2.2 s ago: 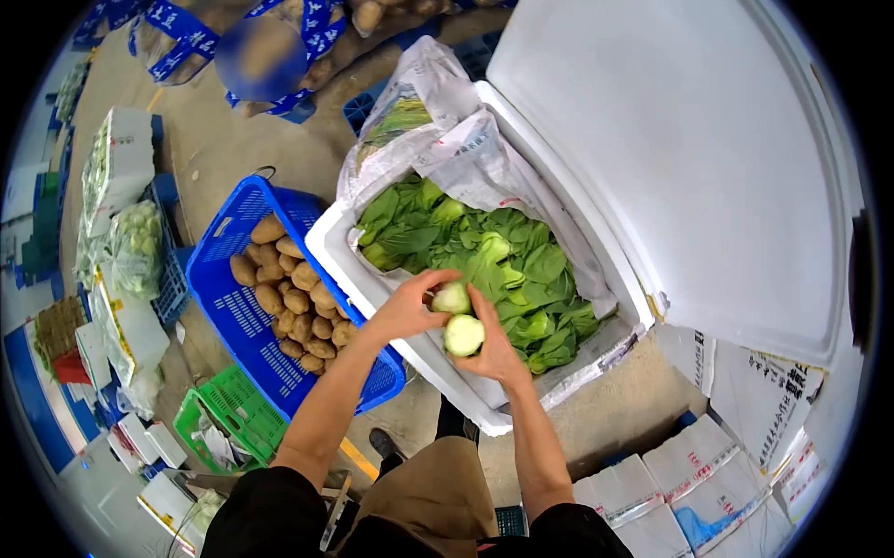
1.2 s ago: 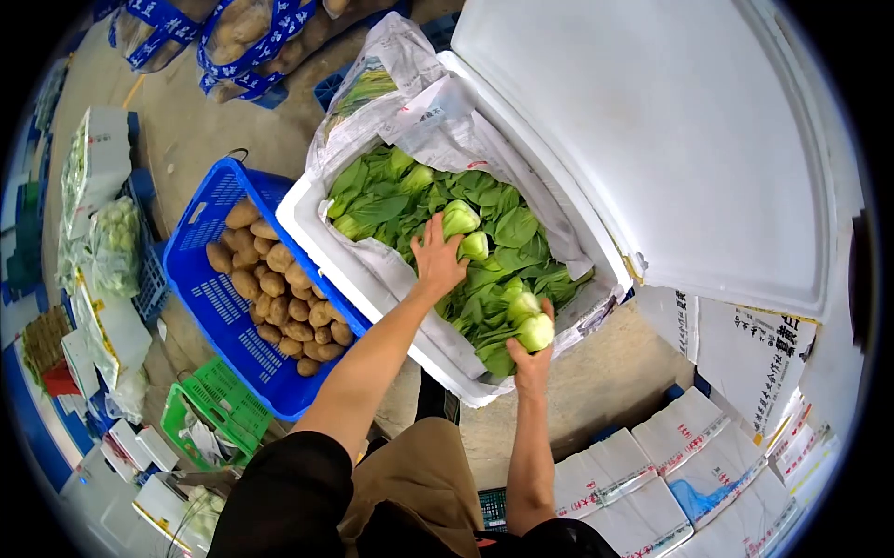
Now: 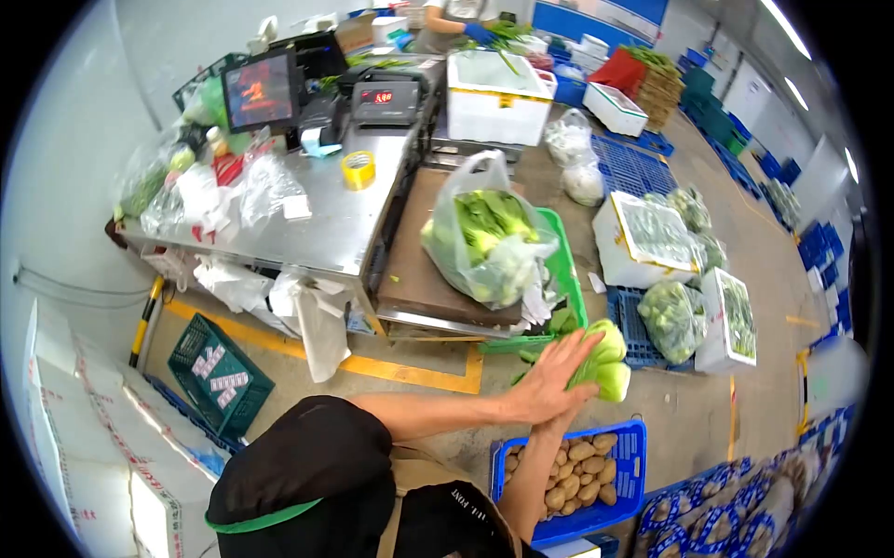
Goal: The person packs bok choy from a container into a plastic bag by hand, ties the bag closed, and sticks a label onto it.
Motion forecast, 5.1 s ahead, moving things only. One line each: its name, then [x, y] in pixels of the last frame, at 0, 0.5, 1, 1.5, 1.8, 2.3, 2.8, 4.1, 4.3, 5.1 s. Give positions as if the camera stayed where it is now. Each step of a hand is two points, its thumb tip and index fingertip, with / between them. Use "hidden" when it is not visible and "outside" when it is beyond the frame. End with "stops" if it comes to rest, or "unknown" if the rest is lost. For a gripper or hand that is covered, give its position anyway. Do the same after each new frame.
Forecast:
bunch of bok choy: [594, 361] [515, 208] [465, 211] [473, 191] [476, 201] [479, 199] hidden hidden hidden hidden
clear plastic bag of bok choy: [486, 240] [472, 217] [492, 192] [493, 203] [493, 207] [489, 224] [479, 227] stops
left hand: [595, 388]/[593, 331] [472, 168]/[453, 152] [472, 132]/[475, 134] [474, 127]/[477, 130] [479, 129]/[482, 132] [478, 139]/[480, 142] [528, 198]/[527, 185] outside outside outside
right hand: [579, 378]/[586, 358] [509, 223]/[525, 203] [449, 224]/[455, 192] [485, 183]/[487, 187] [487, 192]/[493, 195] [478, 202]/[480, 189] [520, 366]/[522, 360] outside stops

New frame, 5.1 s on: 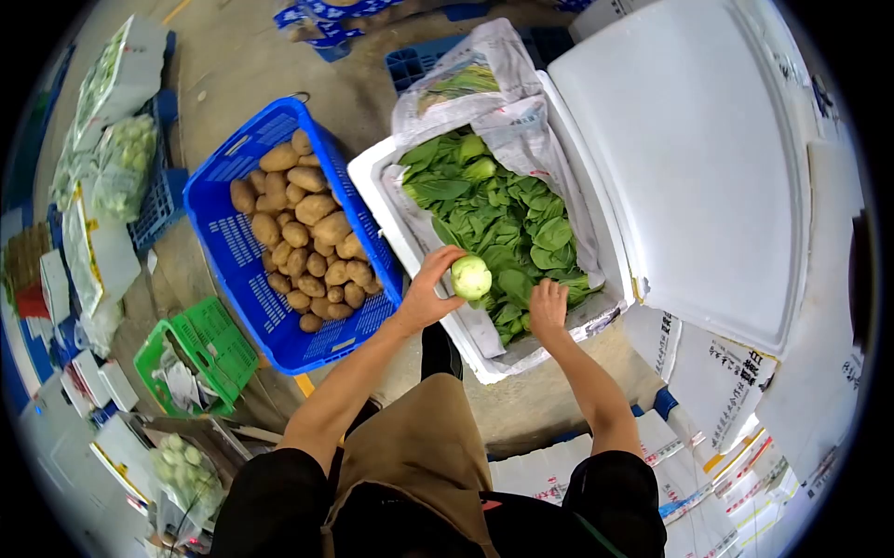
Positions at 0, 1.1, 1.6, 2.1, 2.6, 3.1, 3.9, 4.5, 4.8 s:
bunch of bok choy: [472, 279] outside [164, 550] [172, 525] [177, 518] [173, 534] stops
clear plastic bag of bok choy: [183, 491] [183, 491] [183, 495] [172, 509] [181, 483] [181, 493] [175, 510] [167, 543] [170, 520]
left hand: [464, 297]/[465, 256] outside [176, 499]/[172, 490] [171, 521]/[168, 515] [182, 511]/[179, 511] [181, 518]/[178, 515] [178, 515]/[177, 516] [170, 542]/[166, 543] [182, 531]/[178, 536]
right hand: [537, 307]/[542, 289] [175, 542]/[176, 537] [155, 521]/[155, 513] [182, 504]/[173, 497] [175, 493]/[175, 492] [182, 510]/[178, 509] [118, 447]/[110, 444] [144, 483]/[152, 479] [161, 504]/[177, 504]

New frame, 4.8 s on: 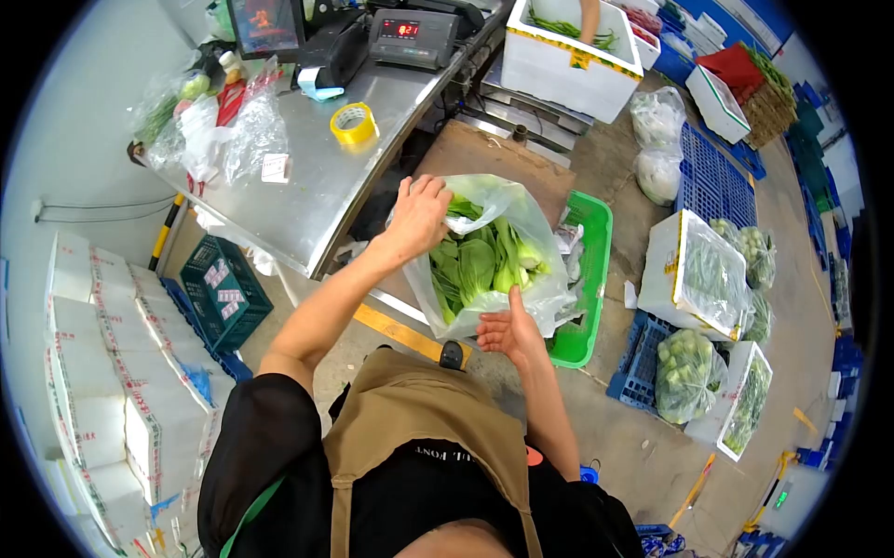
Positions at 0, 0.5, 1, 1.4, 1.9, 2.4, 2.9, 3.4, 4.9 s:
bunch of bok choy: [479, 264] [479, 264] [439, 218] [438, 232] [489, 267] [484, 249] [467, 225] hidden hidden
clear plastic bag of bok choy: [486, 257] [474, 245] [455, 233] [448, 242] [478, 256] [476, 253] [461, 241] [420, 241] [437, 255]
left hand: [450, 224]/[450, 190] [460, 161]/[472, 182] [426, 106]/[455, 118] [408, 179]/[429, 187] [491, 272]/[509, 266] [478, 240]/[495, 239] [423, 223]/[451, 216] [444, 244]/[433, 247] [426, 200]/[444, 203]
right hand: [518, 287]/[486, 318] [516, 317]/[499, 320] [549, 330]/[541, 338] [548, 291]/[513, 298] [560, 277]/[536, 281] [560, 240]/[539, 244] [543, 225]/[532, 221] [431, 195]/[422, 174] [474, 209]/[450, 194]

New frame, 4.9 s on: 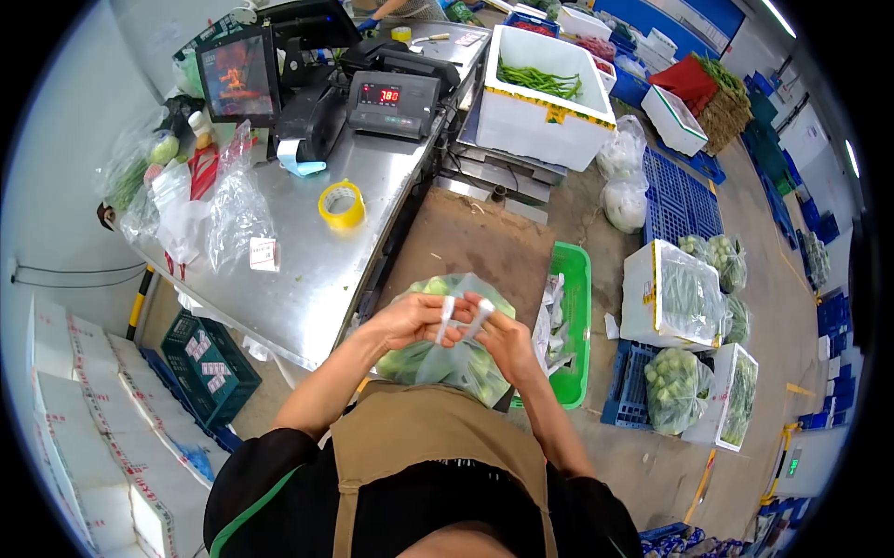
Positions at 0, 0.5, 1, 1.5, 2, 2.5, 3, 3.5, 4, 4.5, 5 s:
clear plastic bag of bok choy: [447, 342] [444, 339] [466, 328] [468, 308] stops
red-bordered barcode label: [264, 254] [264, 254] [264, 254] [262, 250] [307, 251] [422, 322] [545, 369] [506, 363] [517, 369] [590, 335] [552, 290]
white label backing paper: hidden hidden hidden hidden [308, 266] [424, 303] [537, 351] [498, 342] [509, 348] [479, 333] [459, 401]
left hand: [451, 311]/[465, 308] [418, 280]/[421, 272] [457, 225]/[460, 217] [257, 249]/[250, 245] [293, 247]/[299, 248] [417, 282]/[423, 293] [534, 332]/[531, 340] [491, 327]/[495, 332] [494, 331]/[495, 336] [465, 321]/[465, 320] [467, 358]/[459, 349]
right hand: [507, 327]/[473, 302] [464, 343]/[473, 358] [497, 341]/[506, 349] [475, 315]/[480, 289] [355, 286]/[361, 251] [434, 322]/[434, 304] [556, 371]/[563, 362] [571, 370]/[578, 362] [536, 360]/[538, 350] [595, 324]/[598, 319] [561, 281]/[563, 278]

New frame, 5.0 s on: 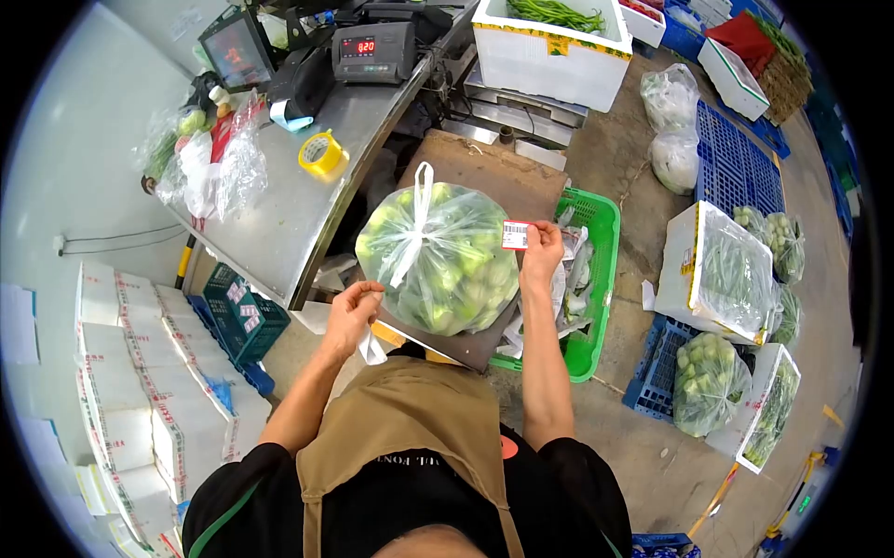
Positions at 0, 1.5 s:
red-bordered barcode label: [515, 236] [471, 240]
white label backing paper: [370, 346] [557, 317]
left hand: [381, 301]/[381, 291] [375, 275]/[371, 242]
right hand: [531, 227]/[535, 223] [547, 325]/[547, 321]

